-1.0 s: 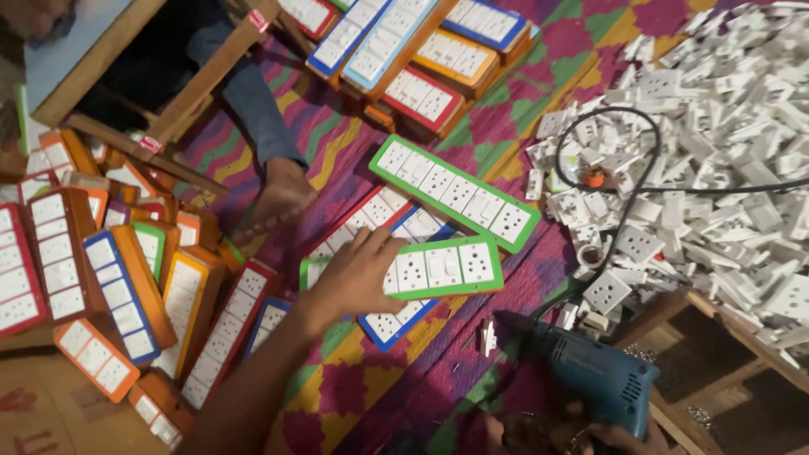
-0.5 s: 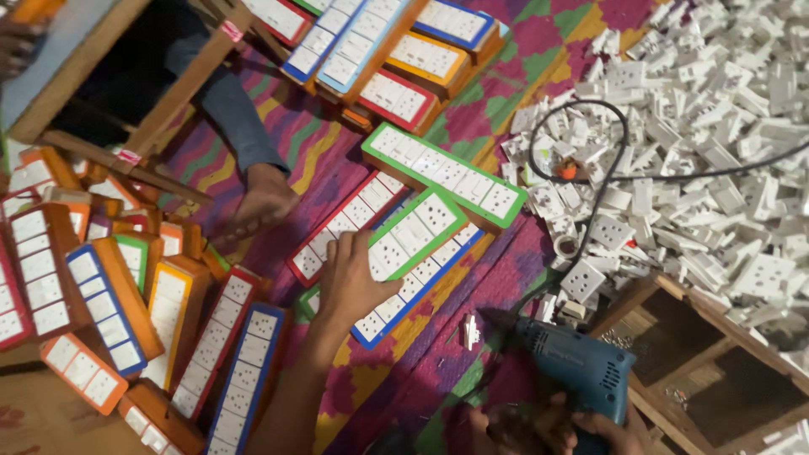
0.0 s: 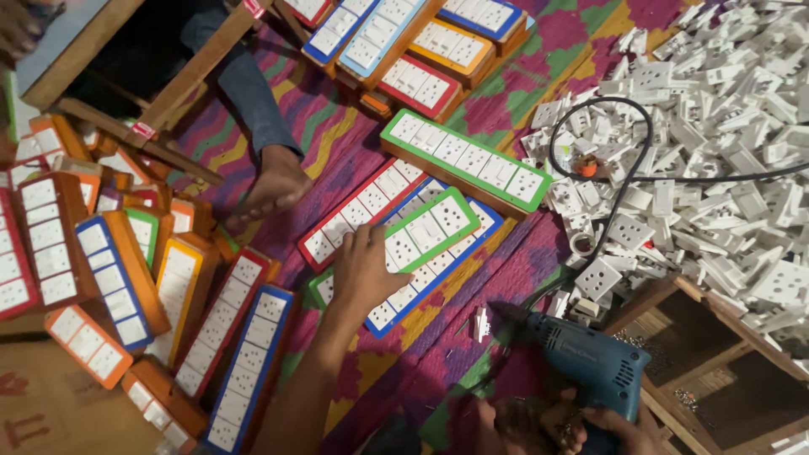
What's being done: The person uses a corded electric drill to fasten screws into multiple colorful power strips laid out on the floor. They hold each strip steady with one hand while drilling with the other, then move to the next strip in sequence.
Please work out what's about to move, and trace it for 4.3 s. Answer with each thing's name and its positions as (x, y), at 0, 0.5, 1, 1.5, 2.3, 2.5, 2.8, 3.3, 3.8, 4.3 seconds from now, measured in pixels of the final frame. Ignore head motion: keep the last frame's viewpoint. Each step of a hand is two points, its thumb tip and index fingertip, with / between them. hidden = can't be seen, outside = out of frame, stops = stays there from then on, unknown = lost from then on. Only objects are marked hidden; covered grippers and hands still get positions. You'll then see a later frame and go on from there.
teal corded electric drill: (590, 360) (606, 348) (565, 289) (564, 284) (561, 270) (564, 268) (551, 280) (547, 280) (542, 301) (531, 295)
green-rimmed power strip faceplate: (399, 246) (424, 210) (433, 225) (429, 220) (428, 212) (428, 210) (428, 212) (427, 213) (424, 226) (419, 221)
left hand: (409, 274)/(385, 223) (431, 235)/(409, 189) (454, 226)/(451, 192) (452, 219)/(462, 180) (449, 211)/(461, 170) (451, 212)/(462, 172) (452, 208)/(451, 188) (447, 208)/(444, 191) (438, 224)/(440, 191) (434, 222)/(429, 204)
right hand: (589, 413)/(574, 388) (593, 420)/(608, 367) (540, 351)/(570, 307) (544, 346)/(567, 302) (540, 325)/(566, 278) (542, 328)/(565, 283) (533, 342)/(557, 294) (529, 339)/(550, 290) (524, 357)/(544, 308) (516, 356)/(534, 305)

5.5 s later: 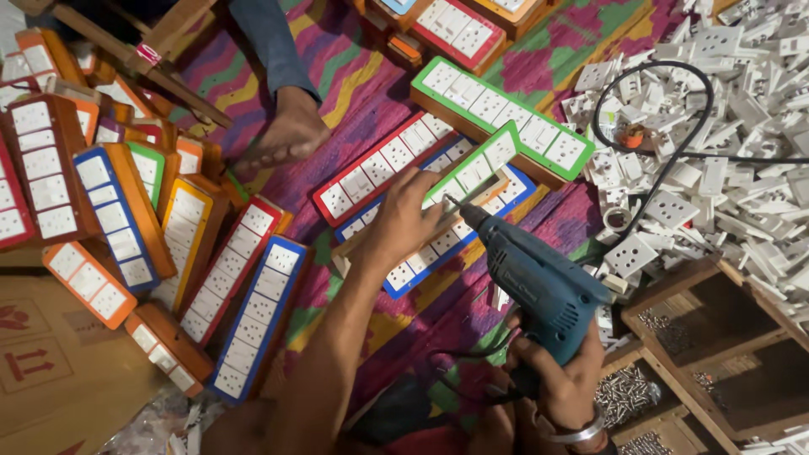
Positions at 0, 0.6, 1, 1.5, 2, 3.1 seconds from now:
teal corded electric drill: (540, 281) (540, 274) (515, 292) (511, 286) (494, 295) (496, 297)
left hand: (440, 201)/(439, 173) (433, 211)/(438, 175) (417, 217)/(415, 195) (411, 224)/(412, 193) (398, 231)/(397, 211) (399, 237)/(399, 207)
right hand: (526, 340)/(546, 291) (524, 340)/(544, 292) (503, 354)/(522, 301) (499, 350)/(519, 303) (489, 358)/(504, 309) (489, 362)/(510, 318)

